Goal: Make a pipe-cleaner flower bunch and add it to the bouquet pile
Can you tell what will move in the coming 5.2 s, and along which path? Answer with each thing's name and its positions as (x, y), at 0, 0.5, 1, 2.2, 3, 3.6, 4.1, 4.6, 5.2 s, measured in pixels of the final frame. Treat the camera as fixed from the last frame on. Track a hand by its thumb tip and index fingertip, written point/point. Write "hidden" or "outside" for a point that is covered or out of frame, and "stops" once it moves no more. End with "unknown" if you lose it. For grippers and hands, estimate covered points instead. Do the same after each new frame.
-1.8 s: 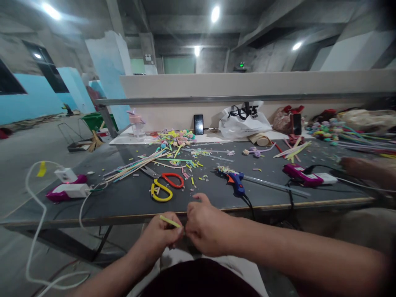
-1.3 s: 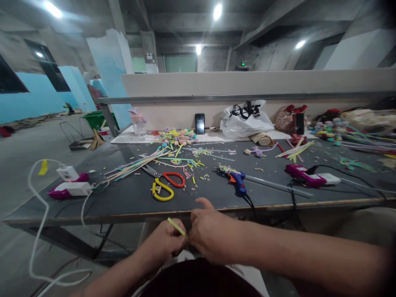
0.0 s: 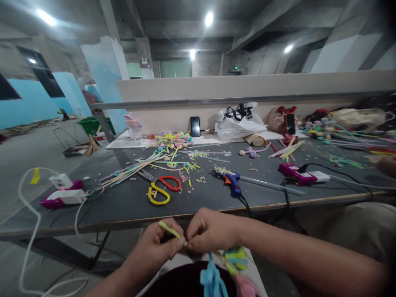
pipe-cleaner flower bunch: (218, 260) (171, 225) (204, 251) (202, 260) (213, 215) (212, 256) (219, 258) (218, 225) (207, 251)
left hand: (186, 241)/(181, 243) (181, 241)/(175, 235) (180, 238)/(178, 245) (184, 242)/(182, 251) (182, 242)/(180, 238) (186, 246)/(183, 251) (184, 238)/(181, 243) (182, 233)/(175, 239) (179, 233)/(176, 238)
right hand: (193, 248)/(199, 256) (196, 239)/(202, 242) (185, 234)/(182, 255) (190, 245)/(194, 257) unknown

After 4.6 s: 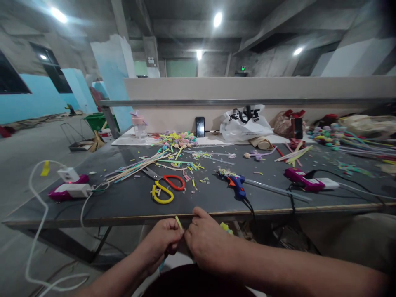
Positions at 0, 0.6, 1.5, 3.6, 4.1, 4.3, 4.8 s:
pipe-cleaner flower bunch: (223, 227) (212, 252) (211, 250) (217, 226) (216, 258) (224, 267) (223, 229)
left hand: (186, 233)/(179, 238) (184, 233)/(181, 237) (186, 234)/(181, 239) (185, 246)/(177, 245) (186, 252)/(186, 263) (185, 247)/(181, 254) (183, 242)/(177, 243)
right hand: (195, 247)/(196, 248) (188, 239)/(186, 252) (188, 239)/(188, 253) (197, 251)/(200, 258) (193, 263)/(190, 265) (190, 256)/(188, 260) (193, 251)/(191, 249)

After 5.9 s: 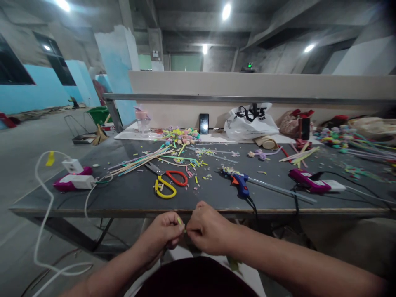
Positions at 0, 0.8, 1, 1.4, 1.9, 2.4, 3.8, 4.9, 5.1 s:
pipe-cleaner flower bunch: (184, 229) (213, 249) (223, 259) (215, 215) (210, 252) (185, 226) (212, 220) (197, 237) (193, 239)
left hand: (187, 226)/(181, 231) (193, 231)/(186, 237) (190, 226)/(183, 232) (188, 237)/(181, 236) (189, 235)/(187, 243) (188, 229)/(182, 232) (181, 223)/(173, 237) (179, 221)/(177, 224) (177, 218)/(174, 224)
right hand: (195, 234)/(198, 242) (191, 240)/(189, 250) (195, 236)/(196, 246) (198, 247)/(199, 248) (195, 244)/(192, 252) (199, 237)/(201, 247) (187, 234)/(187, 238) (181, 229)/(179, 237) (183, 222)/(182, 233)

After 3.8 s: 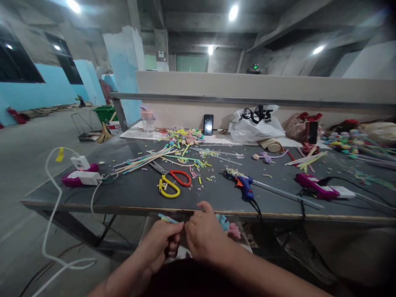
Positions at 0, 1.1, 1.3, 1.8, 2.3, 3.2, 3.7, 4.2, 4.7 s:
pipe-cleaner flower bunch: (217, 222) (201, 238) (198, 240) (206, 227) (216, 199) (206, 195) (202, 199) stops
left hand: (185, 223)/(177, 237) (183, 221)/(181, 224) (182, 218)/(179, 223) (182, 198)/(182, 200) (188, 209)/(189, 208) (194, 210)/(191, 220) (191, 217)/(191, 226) (194, 219)/(188, 230) (193, 220)/(189, 232)
right hand: (191, 234)/(191, 238) (186, 229)/(183, 237) (188, 222)/(186, 233) (202, 213)/(198, 201) (193, 201)/(192, 204) (194, 211)/(195, 215) (191, 213)/(194, 220) (191, 216)/(195, 222) (192, 219)/(193, 223)

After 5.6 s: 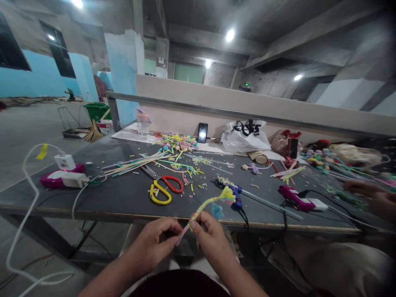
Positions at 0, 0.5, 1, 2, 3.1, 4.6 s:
pipe-cleaner flower bunch: (204, 205) (205, 205) (204, 206) (209, 233) (211, 225) (210, 236)
left hand: (178, 239)/(182, 240) (180, 233)/(181, 233) (178, 230)/(180, 235) (179, 234)/(172, 243) (178, 233)/(179, 238) (176, 229)/(173, 238)
right hand: (192, 221)/(192, 227) (190, 221)/(191, 229) (185, 223)/(187, 230) (184, 230)/(182, 235) (185, 229)/(185, 233) (189, 232)/(188, 216)

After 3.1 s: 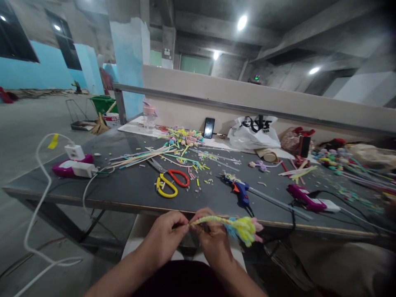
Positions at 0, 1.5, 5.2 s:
pipe-cleaner flower bunch: (220, 220) (220, 231) (158, 212)
left hand: (186, 226)/(187, 232) (185, 223)/(182, 231) (172, 230)/(172, 225)
right hand: (193, 223)/(192, 227) (197, 226)/(196, 210) (182, 228)/(180, 233)

